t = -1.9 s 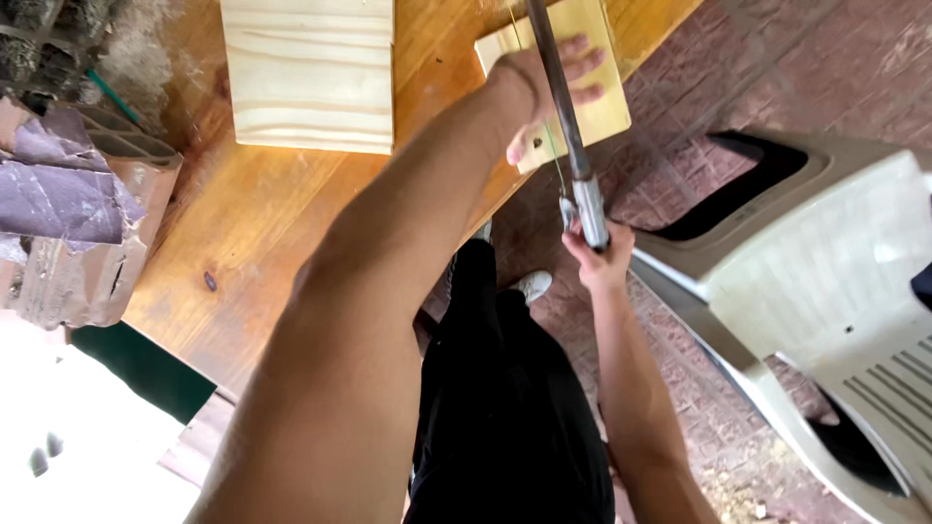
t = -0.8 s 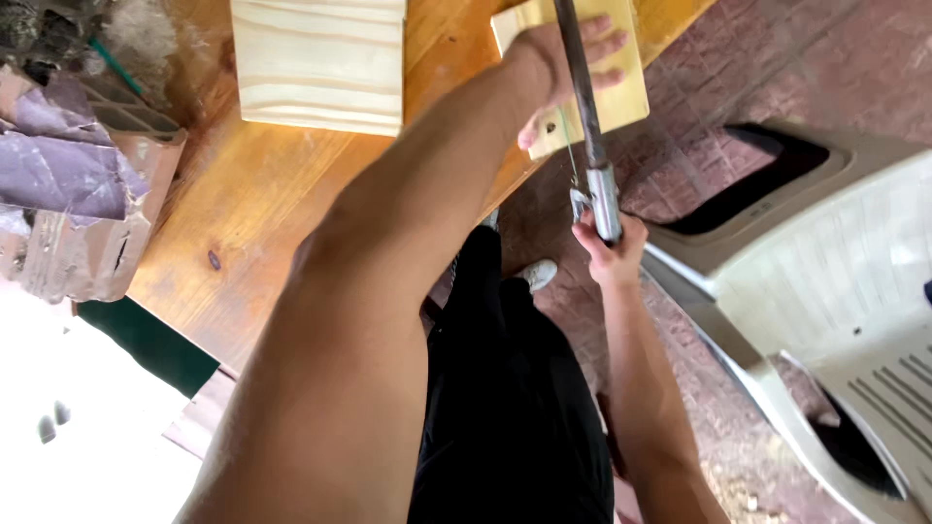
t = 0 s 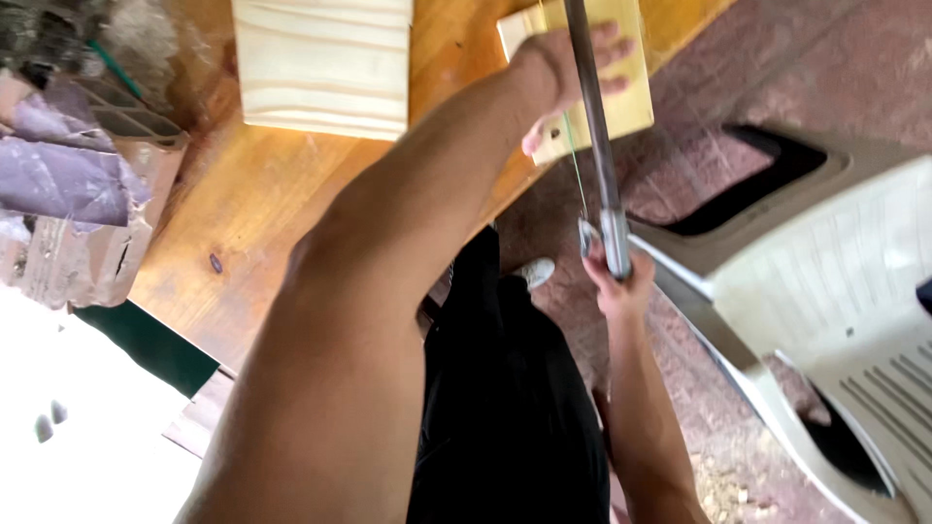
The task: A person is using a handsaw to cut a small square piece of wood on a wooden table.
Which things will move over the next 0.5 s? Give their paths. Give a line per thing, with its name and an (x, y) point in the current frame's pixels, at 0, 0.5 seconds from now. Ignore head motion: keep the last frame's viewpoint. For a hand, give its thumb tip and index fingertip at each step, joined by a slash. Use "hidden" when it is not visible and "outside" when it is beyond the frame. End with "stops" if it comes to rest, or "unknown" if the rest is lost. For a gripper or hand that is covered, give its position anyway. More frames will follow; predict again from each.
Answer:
left hand: (521, 129)/(619, 79) (546, 36)/(596, 48)
right hand: (612, 259)/(601, 261) (588, 268)/(598, 271)

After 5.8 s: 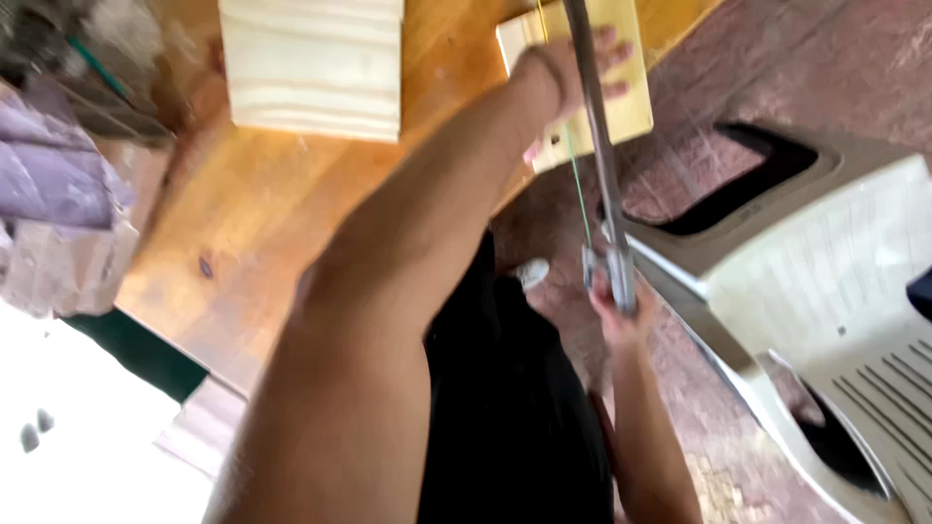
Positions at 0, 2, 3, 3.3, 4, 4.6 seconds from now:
metal hacksaw with green blade: (600, 138) (602, 112) (583, 66) (605, 69) (595, 119) (604, 72)
small square yellowish wood piece with a knot: (575, 80) (566, 54) (570, 68) (581, 67) (578, 71) (585, 86)
left hand: (527, 131)/(622, 75) (506, 98)/(591, 74) (518, 61)/(488, 17) (528, 59)/(501, 14) (546, 90)/(522, 38) (554, 107)/(537, 53)
right hand: (589, 279)/(596, 282) (607, 274)/(611, 285) (584, 229)/(591, 238) (584, 234)/(589, 252) (578, 266)/(585, 262) (570, 241)/(585, 233)

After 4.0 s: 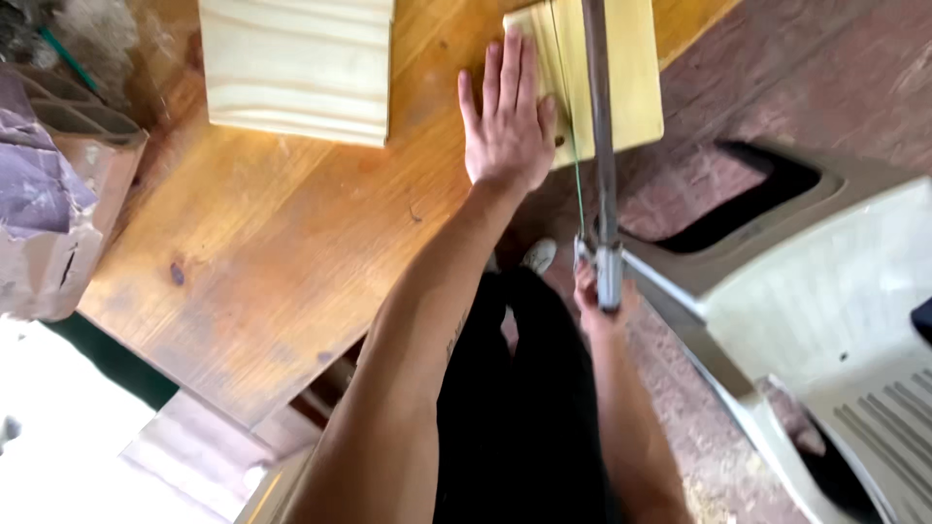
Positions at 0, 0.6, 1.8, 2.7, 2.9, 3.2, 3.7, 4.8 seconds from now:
metal hacksaw with green blade: (601, 131) (613, 80) (617, 99) (621, 130) (629, 80) (627, 104) (629, 96) (624, 130)
small square yellowish wood piece with a knot: (585, 77) (593, 93) (601, 106) (608, 95) (604, 95) (606, 88) (603, 89) (610, 78)
left hand: (550, 97)/(525, 40) (558, 114)/(542, 56) (565, 118)/(547, 58) (572, 109)/(555, 49) (569, 110)/(555, 49) (567, 114)/(551, 54) (564, 105)/(548, 45) (570, 98)/(550, 39)
right hand: (578, 287)/(585, 283) (570, 260)/(587, 252) (571, 267)/(585, 266) (577, 288)/(587, 285) (574, 244)/(596, 234) (614, 274)/(593, 261) (573, 261)/(587, 265) (582, 297)/(592, 298)

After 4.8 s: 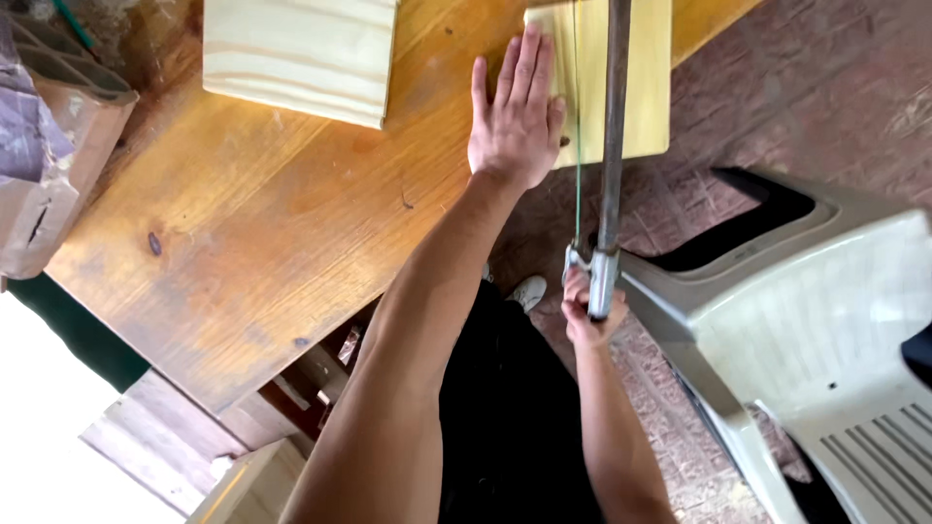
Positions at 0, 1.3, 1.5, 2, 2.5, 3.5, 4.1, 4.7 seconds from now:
metal hacksaw with green blade: (613, 134) (613, 110) (614, 114) (625, 141) (621, 115) (628, 161) (628, 90) (626, 91)
small square yellowish wood piece with a knot: (600, 80) (601, 78) (599, 81) (603, 87) (601, 90) (598, 99) (604, 86) (601, 75)
right hand: (566, 301)/(576, 303) (610, 275)/(606, 283) (576, 263)/(593, 253) (583, 307)/(591, 308) (580, 267)/(602, 265) (633, 305)/(598, 284) (594, 254)/(599, 253) (609, 262)/(601, 273)

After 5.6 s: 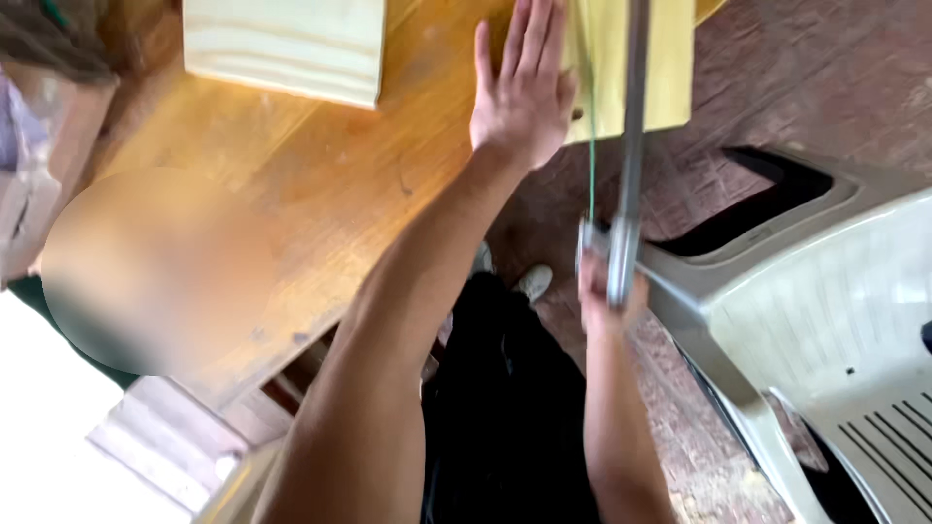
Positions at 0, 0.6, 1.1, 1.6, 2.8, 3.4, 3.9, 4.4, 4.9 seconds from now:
metal hacksaw with green blade: (635, 105) (641, 64) (650, 83) (643, 153) (638, 100) (638, 137) (640, 66) (637, 139) (633, 91)
right hand: (597, 277)/(599, 275) (607, 237)/(607, 241) (602, 253)/(597, 251) (633, 302)/(594, 285) (574, 273)/(591, 272) (586, 315)/(595, 320) (589, 211)/(602, 218) (578, 312)/(608, 300) (591, 256)/(611, 245)

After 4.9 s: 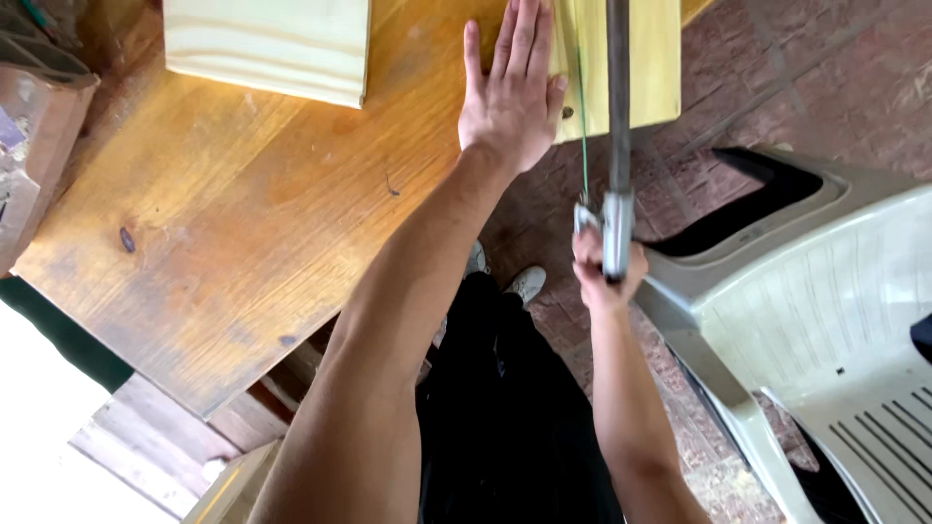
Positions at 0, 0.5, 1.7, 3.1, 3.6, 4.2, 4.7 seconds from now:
metal hacksaw with green blade: (619, 90) (631, 128) (647, 130) (648, 117) (651, 113) (649, 65) (649, 64)
small square yellowish wood piece with a knot: (606, 51) (607, 53) (616, 59) (609, 49) (614, 46) (610, 42) (613, 25)
right hand: (577, 256)/(597, 245) (588, 308)/(594, 307) (591, 305)/(611, 305) (593, 284)/(602, 294) (595, 288)/(608, 294) (591, 245)/(606, 244) (609, 242)/(609, 226)

